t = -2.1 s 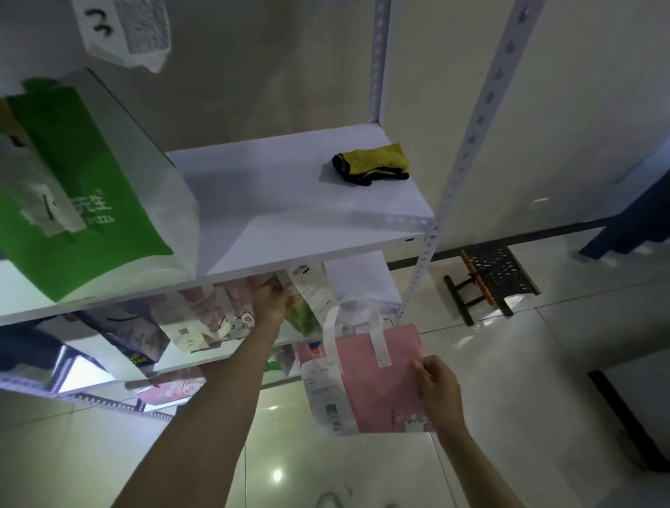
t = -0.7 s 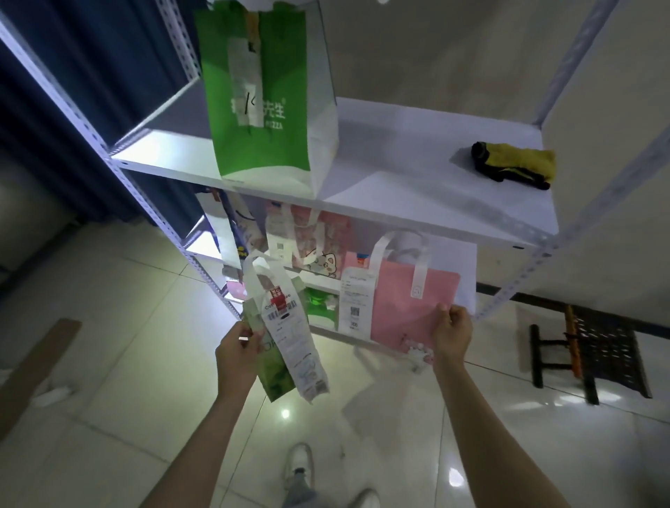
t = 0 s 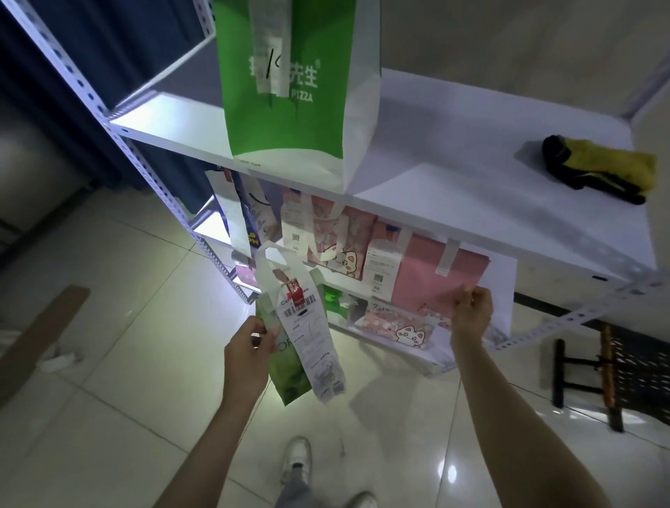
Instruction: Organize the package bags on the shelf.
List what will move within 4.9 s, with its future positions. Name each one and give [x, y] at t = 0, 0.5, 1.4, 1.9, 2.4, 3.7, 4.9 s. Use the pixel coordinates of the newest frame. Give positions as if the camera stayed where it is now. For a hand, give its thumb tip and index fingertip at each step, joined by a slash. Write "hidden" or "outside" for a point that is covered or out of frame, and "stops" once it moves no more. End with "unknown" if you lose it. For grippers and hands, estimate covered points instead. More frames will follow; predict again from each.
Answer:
narrow green tea bag with long receipt: [296, 337] [298, 332] [245, 316] [216, 270] [319, 277] [484, 111] [380, 135]
left hand: [275, 329]/[275, 336] [273, 321]/[271, 326] [206, 292]/[201, 299] [169, 234]/[170, 235] [279, 236]/[279, 232] [427, 109]/[435, 62] [182, 196]/[188, 192]
right hand: [467, 285]/[462, 293] [476, 289]/[475, 288] [267, 320]/[265, 324] [237, 270]/[232, 277] [354, 278]/[348, 275] [523, 148]/[537, 122] [242, 214]/[250, 206]

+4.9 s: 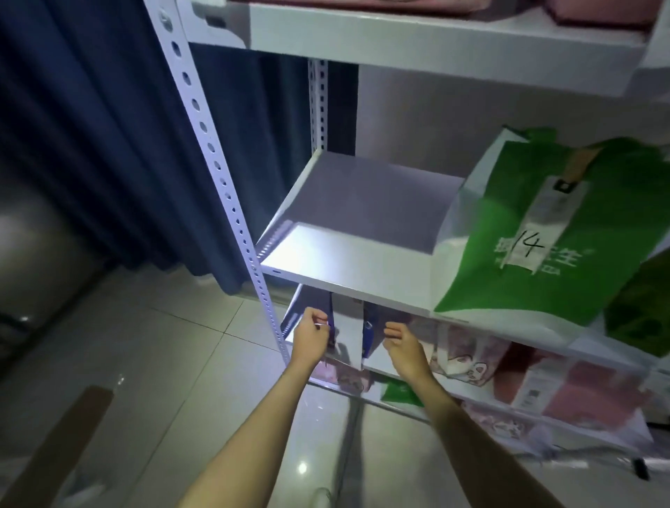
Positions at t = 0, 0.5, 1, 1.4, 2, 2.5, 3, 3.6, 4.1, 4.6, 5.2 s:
blue paper bag with receipt: [351, 330] [351, 326] [337, 352] [286, 393] [267, 406] [278, 343] [346, 221] [352, 197] [346, 200] [342, 192] [342, 192]
left hand: [319, 326]/[323, 320] [324, 324]/[325, 316] [315, 348]/[314, 354] [255, 377]/[258, 378] [214, 402]/[225, 401] [235, 324]/[235, 329] [306, 193]/[306, 190] [313, 187]/[313, 191] [308, 242]/[299, 223] [342, 333]/[346, 325] [403, 344]/[400, 336]
right hand: [386, 342]/[386, 329] [368, 335]/[370, 333] [359, 358]/[360, 369] [311, 390]/[320, 403] [283, 418]/[292, 430] [317, 330]/[318, 350] [389, 198]/[385, 216] [385, 198]/[382, 205] [373, 254]/[377, 241] [397, 365]/[392, 357] [496, 396]/[491, 381]

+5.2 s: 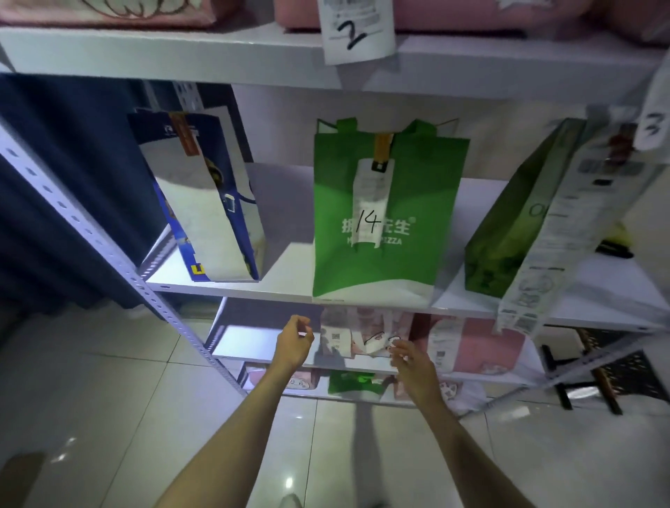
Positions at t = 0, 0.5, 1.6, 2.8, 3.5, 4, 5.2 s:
narrow green tea bag with long receipt: [546, 220] [546, 220] [546, 220] [546, 220] [546, 220] [528, 224] [479, 425]
pink cat-print bag with receipt: [364, 333] [369, 333] [295, 344] [265, 322] stops
left hand: [308, 333]/[307, 327] [326, 308]/[322, 304] [250, 329]/[252, 320] [238, 347]/[241, 335] [405, 336]/[410, 324] [521, 268]/[504, 238] [451, 435]/[455, 425]
right hand: [397, 362]/[392, 350] [397, 330]/[401, 328] [335, 339]/[337, 326] [311, 359]/[307, 347] [513, 342]/[507, 333] [577, 276]/[587, 248] [515, 451]/[512, 451]

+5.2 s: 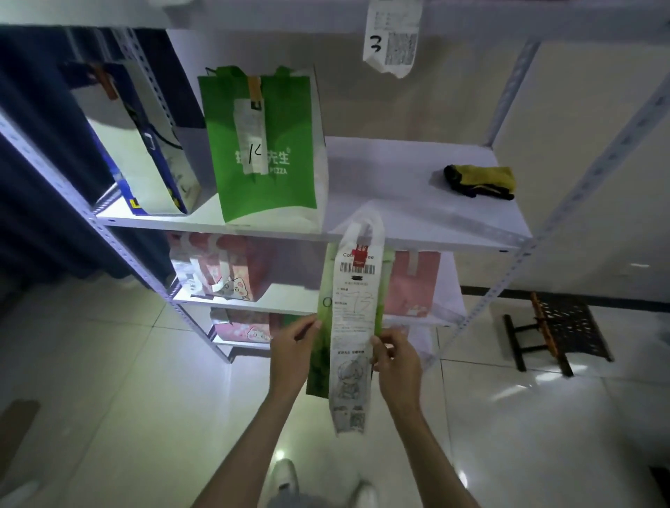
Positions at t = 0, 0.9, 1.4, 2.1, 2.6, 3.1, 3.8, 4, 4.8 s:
narrow green tea bag with long receipt: [352, 323] [298, 317] [295, 280] [297, 274] stops
left hand: [320, 324]/[325, 317] [274, 320]/[275, 321] [272, 272]/[274, 273] [276, 280]/[276, 278] [271, 302]/[271, 296] [314, 343]/[315, 336] [352, 368]/[354, 365] [350, 369]/[352, 362] [358, 346]/[358, 346]
right hand: [375, 339]/[373, 340] [314, 329]/[313, 332] [311, 278]/[312, 281] [311, 286]/[313, 288] [320, 303]/[320, 295] [368, 350]/[365, 346] [409, 378]/[405, 374] [406, 374]/[404, 369] [410, 347]/[409, 352]

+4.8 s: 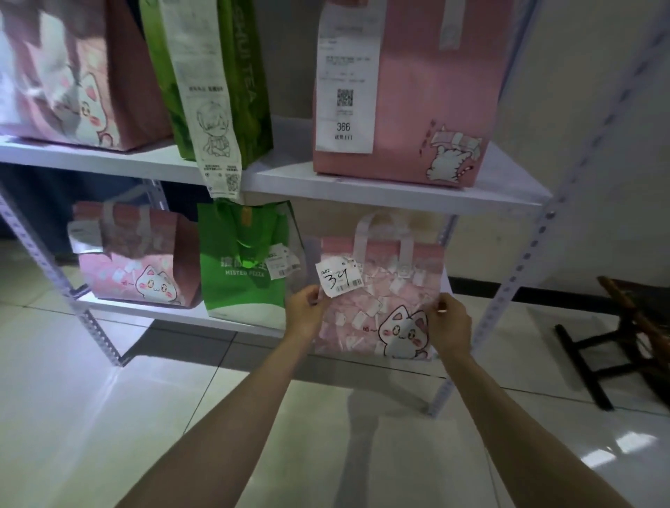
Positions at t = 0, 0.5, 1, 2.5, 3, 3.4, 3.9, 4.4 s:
pink cat-print bag labeled 329: [377, 300] [384, 281] hidden outside outside stops
left hand: [332, 293]/[332, 292] [293, 286]/[285, 277] unknown
right hand: [432, 303]/[429, 313] [485, 300]/[495, 318] unknown

